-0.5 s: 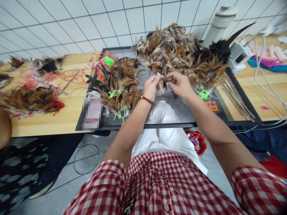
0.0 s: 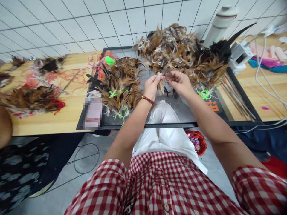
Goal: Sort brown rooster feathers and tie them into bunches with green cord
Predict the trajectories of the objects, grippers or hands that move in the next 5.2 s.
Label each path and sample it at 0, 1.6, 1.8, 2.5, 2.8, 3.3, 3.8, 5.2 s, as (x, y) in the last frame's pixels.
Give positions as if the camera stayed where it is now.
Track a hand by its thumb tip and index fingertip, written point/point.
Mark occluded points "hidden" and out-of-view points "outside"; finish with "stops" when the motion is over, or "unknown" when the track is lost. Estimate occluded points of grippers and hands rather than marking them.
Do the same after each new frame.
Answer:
small bunch of brown feathers: (161, 84) (164, 86) (164, 85) (165, 90) (166, 91) (164, 92) (163, 86) (162, 86)
left hand: (162, 72)/(162, 78) (167, 75)/(166, 81) (168, 75)/(167, 81) (174, 83)/(168, 89) (176, 84)/(168, 91) (175, 82)/(170, 89) (170, 79)/(165, 85) (165, 74)/(165, 79)
right hand: (164, 80)/(164, 77) (163, 78)/(167, 80) (164, 79)/(167, 78) (166, 88)/(167, 83) (168, 89)/(170, 85) (165, 83)/(170, 84) (164, 77)/(166, 82) (161, 80)/(164, 83)

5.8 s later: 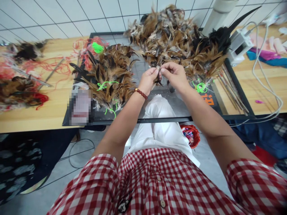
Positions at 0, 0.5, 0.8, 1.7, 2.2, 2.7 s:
small bunch of brown feathers: (158, 77) (160, 79) (160, 81) (149, 74) (156, 76) (154, 76)
long dark feather: hidden hidden hidden (172, 49) (159, 75) (159, 73)
left hand: (162, 66)/(159, 75) (164, 66)/(162, 76) (169, 70)/(165, 78) (151, 60)/(150, 69) (160, 66)/(158, 74) (156, 63)/(154, 71)
right hand: (155, 68)/(159, 72) (158, 68)/(159, 68) (158, 69)/(163, 73) (172, 54)/(170, 62) (159, 75)/(160, 74) (162, 68)/(160, 72)

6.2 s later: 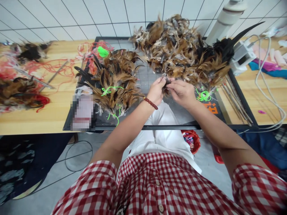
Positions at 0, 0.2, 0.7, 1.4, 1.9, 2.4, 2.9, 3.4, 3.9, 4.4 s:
small bunch of brown feathers: (165, 87) (164, 87) (168, 86) (169, 88) (173, 93) (161, 85) (162, 86) (167, 87) (169, 91) (158, 85)
left hand: (166, 75)/(169, 77) (164, 75)/(166, 78) (172, 78)/(168, 84) (175, 76)/(173, 83) (179, 81)/(176, 86) (164, 70)/(163, 75) (167, 72)/(165, 78) (175, 82)/(170, 88) (177, 82)/(171, 88) (164, 71)/(162, 79)
right hand: (168, 88)/(164, 88) (166, 94)/(162, 87) (169, 81)/(172, 81) (174, 79)/(174, 76) (173, 80)/(176, 85) (176, 85)/(175, 84) (176, 80)/(175, 81) (172, 82)/(173, 80) (172, 83)/(175, 87) (175, 80)/(175, 78)

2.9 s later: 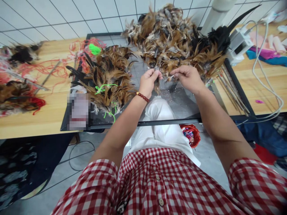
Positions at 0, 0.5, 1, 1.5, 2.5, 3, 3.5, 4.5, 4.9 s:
small bunch of brown feathers: (157, 81) (161, 82) (163, 85) (153, 81) (150, 79) (154, 80) (156, 82) (162, 82) (166, 87)
left hand: (160, 66)/(159, 73) (169, 76)/(164, 82) (171, 76)/(166, 82) (157, 65)/(156, 74) (153, 63)/(152, 72) (158, 66)/(156, 73) (158, 66)/(157, 73) (166, 70)/(164, 77) (176, 75)/(170, 83)
right hand: (171, 74)/(170, 75) (166, 76)/(167, 74) (166, 77)/(169, 81) (169, 74)/(170, 72) (176, 68)/(177, 68) (163, 84)/(167, 85) (167, 91)/(168, 91) (162, 74)/(167, 74) (169, 76)/(169, 77)

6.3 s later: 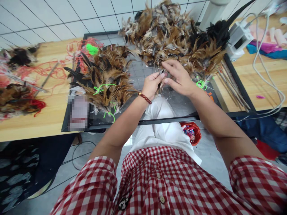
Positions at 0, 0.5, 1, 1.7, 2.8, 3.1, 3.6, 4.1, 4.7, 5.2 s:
small bunch of brown feathers: (161, 82) (161, 82) (166, 85) (151, 77) (155, 81) (159, 80) (161, 83) (163, 83) (156, 79) (161, 82)
brown feather with pale base: hidden hidden hidden hidden (170, 71) (162, 72) hidden hidden hidden hidden
left hand: (167, 71)/(165, 77) (169, 72)/(164, 80) (174, 76)/(171, 79) (154, 66)/(155, 70) (157, 68)/(157, 72) (162, 69)/(161, 73) (164, 71)/(163, 75) (168, 72)/(166, 78) (161, 68)/(160, 74) (165, 70)/(164, 74)
right hand: (163, 82)/(158, 66) (164, 73)/(161, 68) (164, 71)/(169, 75) (171, 73)/(169, 76) (168, 66)/(173, 66) (161, 72)/(167, 70) (164, 68)/(165, 68) (162, 71)/(166, 73) (165, 85)/(172, 84) (159, 76)/(166, 81)

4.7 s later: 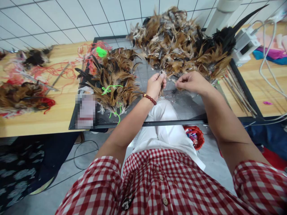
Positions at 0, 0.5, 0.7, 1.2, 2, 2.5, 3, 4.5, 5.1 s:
small bunch of brown feathers: (161, 82) (167, 85) (166, 84) (154, 79) (166, 83) (167, 83) (169, 85) (157, 78) (166, 85)
left hand: (167, 71)/(166, 77) (171, 73)/(170, 77) (171, 72)/(169, 77) (153, 69)/(154, 73) (170, 73)/(169, 77) (174, 72)/(171, 78) (176, 75)/(172, 81) (157, 65)/(159, 70) (171, 74)/(172, 76)
right hand: (170, 87)/(178, 87) (165, 79)/(172, 84) (164, 82)/(171, 85) (181, 92)/(177, 92) (171, 74)/(176, 75) (170, 74)/(176, 76) (174, 74)/(169, 69) (180, 74)/(176, 75) (169, 84)/(167, 84)

